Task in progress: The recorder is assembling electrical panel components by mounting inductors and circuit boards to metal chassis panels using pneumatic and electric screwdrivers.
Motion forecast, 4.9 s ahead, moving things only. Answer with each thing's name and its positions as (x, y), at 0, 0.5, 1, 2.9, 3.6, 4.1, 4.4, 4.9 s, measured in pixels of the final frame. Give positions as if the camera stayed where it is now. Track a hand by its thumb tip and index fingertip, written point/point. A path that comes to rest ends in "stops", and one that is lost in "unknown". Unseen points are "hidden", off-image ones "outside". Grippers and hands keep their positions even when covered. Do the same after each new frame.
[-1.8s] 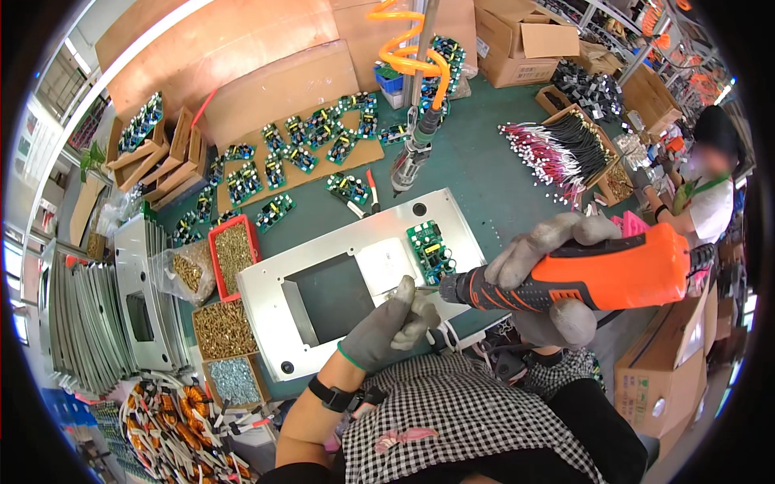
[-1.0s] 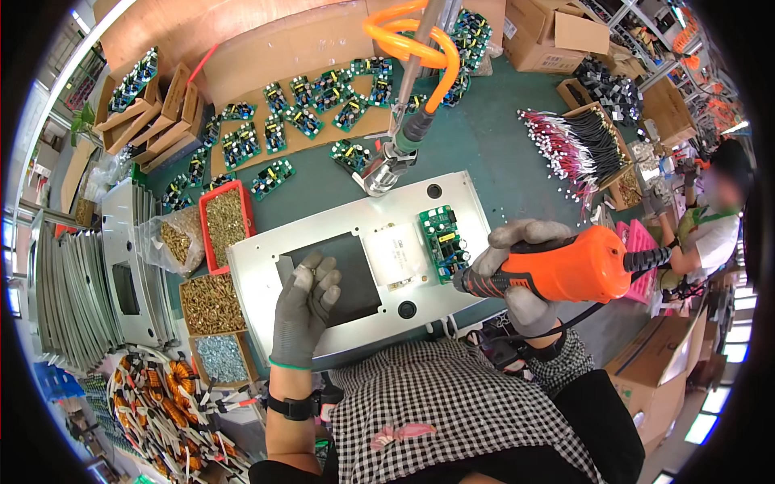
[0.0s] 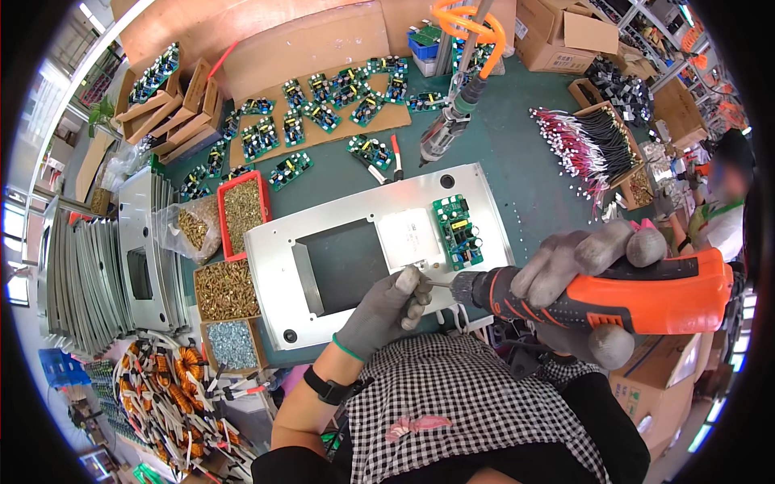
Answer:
orange electric screwdriver: (605, 296) (607, 307) (613, 318) (619, 269) (547, 159) (509, 139) (498, 144) (520, 147)
left hand: (408, 266)/(424, 294) (415, 271)/(423, 306) (424, 270)/(434, 292) (425, 274)/(432, 249) (394, 242)/(387, 203) (397, 245)/(390, 207) (394, 244)/(389, 209) (374, 243)/(368, 205)
right hand: (609, 345)/(643, 237) (603, 356)/(645, 255) (599, 372)/(648, 272) (626, 322)/(669, 201) (505, 175)/(528, 116) (456, 166)/(468, 113) (447, 172)/(455, 127) (519, 175)/(526, 141)

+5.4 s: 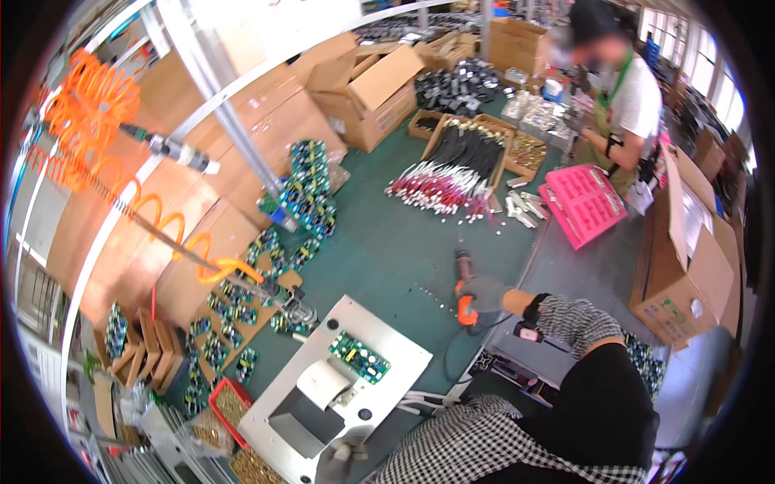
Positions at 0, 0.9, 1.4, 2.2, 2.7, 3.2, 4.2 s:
orange electric screwdriver: (465, 294) hidden hidden hidden hidden hidden (472, 319)
metal panel with circuit board and capacitor: (329, 397) (302, 462) outside hidden hidden hidden hidden
bare metal chassis panel: (179, 443) (179, 443) (179, 443) (179, 443) (179, 443) (179, 443) (192, 457)
left hand: (345, 446)/(353, 433) outside unknown
right hand: (471, 301)/(459, 293) (373, 367)/(354, 370) outside unknown

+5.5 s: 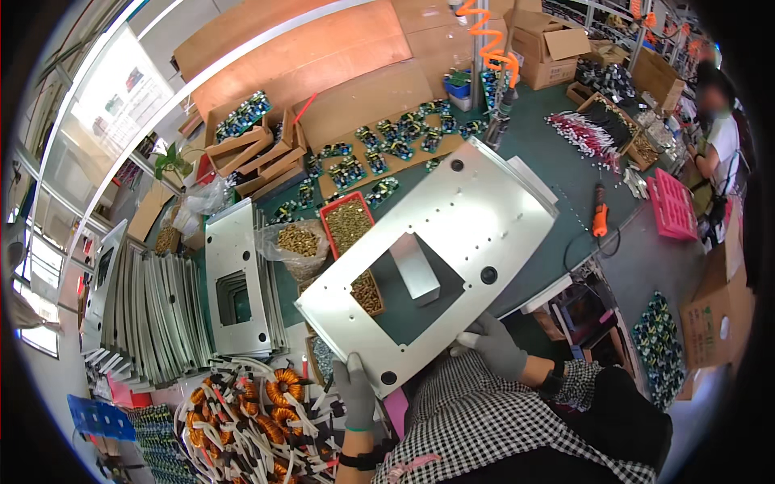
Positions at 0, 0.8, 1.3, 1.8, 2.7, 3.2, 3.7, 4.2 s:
bare metal chassis panel: (436, 260) (474, 223) stops
copper coil inductor with white leads: hidden hidden hidden outside (428, 415) (557, 414) (559, 365) (543, 353)
left hand: (352, 357)/(353, 351) (398, 282)/(383, 278) (269, 389)/(254, 387) (238, 474)/(217, 475) outside/(280, 468) (599, 322)/(550, 322) (579, 233)/(557, 243) (519, 396)/(512, 388)
right hand: (460, 335)/(452, 313) (508, 290)/(492, 287) (500, 292)/(485, 290) (485, 320)/(479, 316) (496, 345)/(438, 335) (584, 364)/(532, 352) (585, 352)/(549, 359) (577, 313)/(549, 325)

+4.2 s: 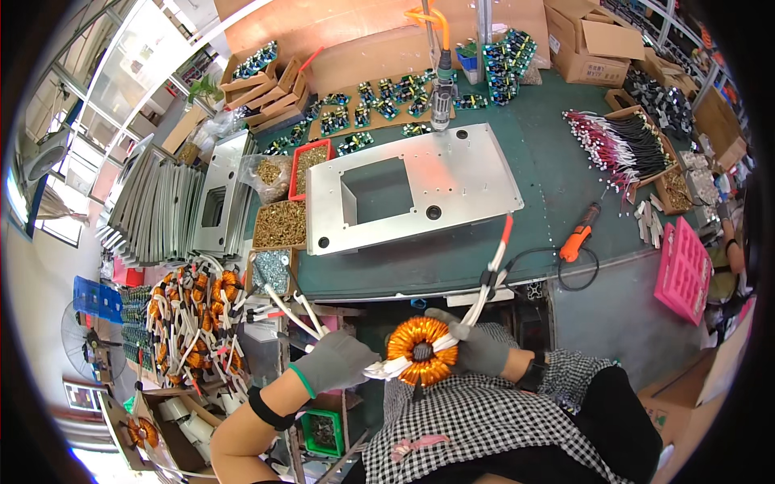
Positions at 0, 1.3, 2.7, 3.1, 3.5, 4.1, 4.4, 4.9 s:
copper coil inductor with white leads: (421, 351) (389, 227) stops
silver pneumatic screwdriver with orange hose: (443, 97) (443, 97) (471, 103) (568, 115) (553, 130) (507, 135) (492, 142) (493, 142)
left hand: (365, 375)/(366, 364) (333, 247)/(355, 260) (302, 182)/(308, 176) (481, 178)/(486, 168) (477, 181)/(477, 153) (455, 181)/(447, 147) (453, 194)/(447, 180) (419, 272)/(406, 248)
right hand: (450, 326)/(419, 323) (537, 195)/(537, 191) (420, 84)/(414, 62) (503, 103)/(507, 83) (514, 98)/(516, 77) (457, 127)/(459, 101) (447, 132)/(449, 109) (446, 137)/(447, 115)

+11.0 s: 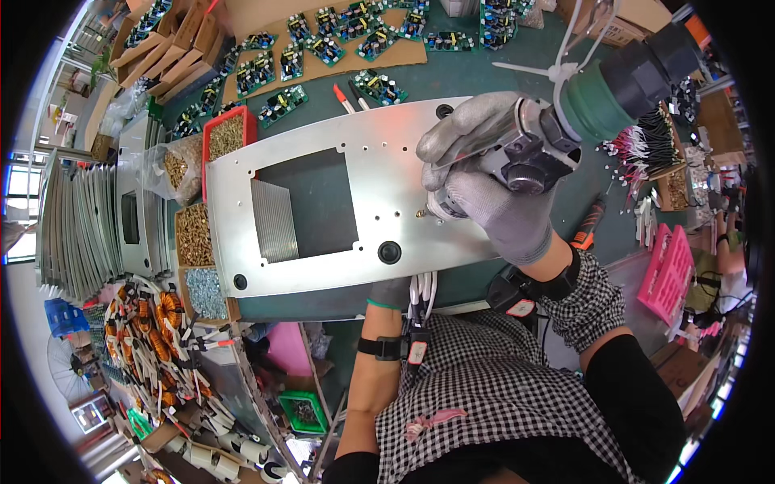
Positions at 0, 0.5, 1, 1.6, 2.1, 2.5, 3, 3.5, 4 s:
silver pneumatic screwdriver with orange hose: (521, 151) (456, 159) (543, 128) (626, 112) (555, 67) (485, 85) (502, 80) (500, 68) (482, 59)
right hand: (448, 171)/(454, 122) (400, 189)/(412, 154) (483, 150)/(485, 94) (596, 108)/(606, 51) (554, 64)/(536, 6) (430, 105)/(444, 60) (441, 92)/(457, 42) (432, 87)/(448, 33) (418, 79)/(433, 30)

